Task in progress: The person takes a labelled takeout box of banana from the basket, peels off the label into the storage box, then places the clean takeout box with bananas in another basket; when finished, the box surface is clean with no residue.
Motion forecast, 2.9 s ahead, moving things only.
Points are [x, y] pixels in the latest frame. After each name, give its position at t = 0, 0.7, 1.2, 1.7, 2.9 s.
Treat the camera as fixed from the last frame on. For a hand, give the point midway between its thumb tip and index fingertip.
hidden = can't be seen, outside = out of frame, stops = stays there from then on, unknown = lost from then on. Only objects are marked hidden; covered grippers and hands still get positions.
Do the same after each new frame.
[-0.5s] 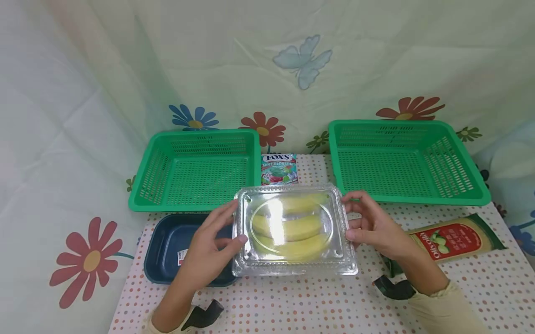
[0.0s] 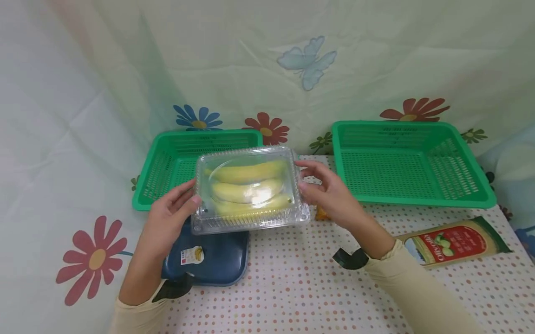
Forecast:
clear plastic takeout box of bananas: [249, 188] [207, 165] [199, 168] [198, 171] hidden
left hand: [209, 189] [179, 167] stops
right hand: [309, 174] [256, 159] [239, 164] [237, 167] unknown

